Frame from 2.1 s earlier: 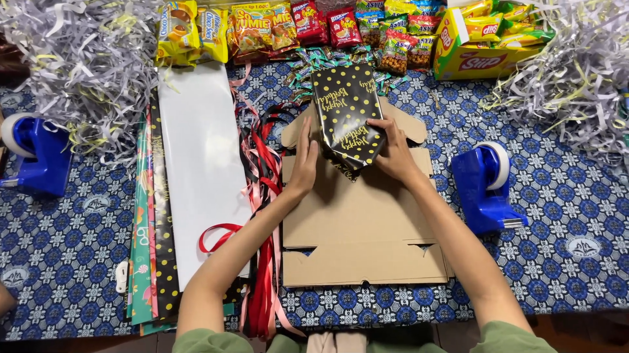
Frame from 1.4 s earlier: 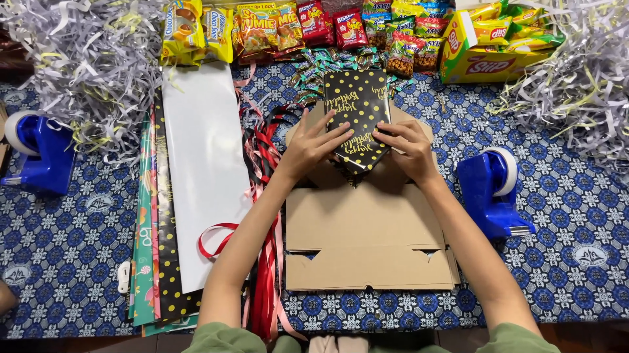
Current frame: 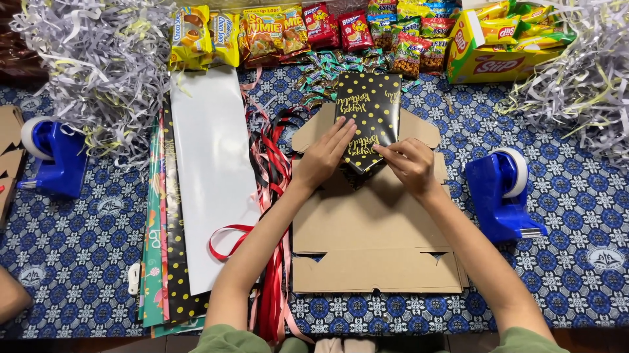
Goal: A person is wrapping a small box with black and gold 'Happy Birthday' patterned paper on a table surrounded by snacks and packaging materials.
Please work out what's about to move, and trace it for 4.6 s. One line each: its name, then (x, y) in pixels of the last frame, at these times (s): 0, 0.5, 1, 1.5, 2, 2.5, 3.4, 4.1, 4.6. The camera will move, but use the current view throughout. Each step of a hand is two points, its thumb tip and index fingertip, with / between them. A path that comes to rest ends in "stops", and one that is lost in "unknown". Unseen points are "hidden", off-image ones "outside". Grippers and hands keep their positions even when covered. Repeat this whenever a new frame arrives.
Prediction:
left hand: (352, 155)/(355, 128) (363, 162)/(362, 131) (358, 157)/(365, 147) (367, 160)/(374, 156) (359, 160)/(365, 155) (364, 161)/(370, 159) (372, 168)/(375, 166) (366, 160)/(367, 163) (366, 161)/(368, 166)
right hand: (383, 147)/(377, 147) (384, 151)/(376, 145) (386, 147)/(380, 148) (384, 150)/(377, 154) (380, 159)/(379, 155) (381, 157)/(380, 159) (382, 157)/(376, 159) stops

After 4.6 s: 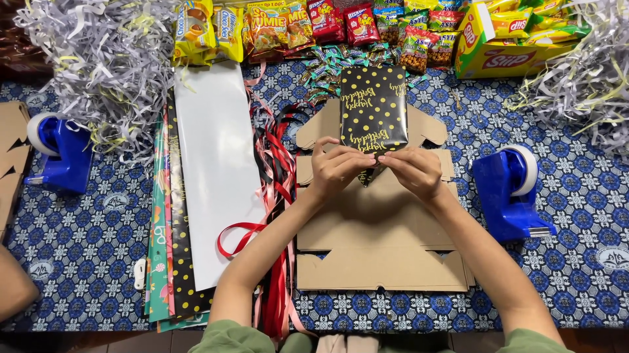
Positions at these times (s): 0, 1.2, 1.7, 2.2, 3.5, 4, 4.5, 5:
box in black and gold birthday paper: (374, 115) (373, 116) (373, 116) (374, 114) (373, 119) (365, 117) (385, 123) (382, 121)
left hand: (372, 158)/(374, 163) (359, 152)/(371, 155) (361, 148)/(374, 137) (359, 144)/(373, 137) (357, 145)/(376, 127) (348, 135)/(367, 121) (360, 140)/(369, 132) (366, 148)/(377, 147)
right hand: (383, 153)/(379, 160) (394, 149)/(387, 161) (397, 170)/(398, 174) (370, 181)/(372, 165) (382, 166)/(392, 164) (374, 186)/(377, 170) (397, 166)/(394, 163) (391, 159)/(399, 164)

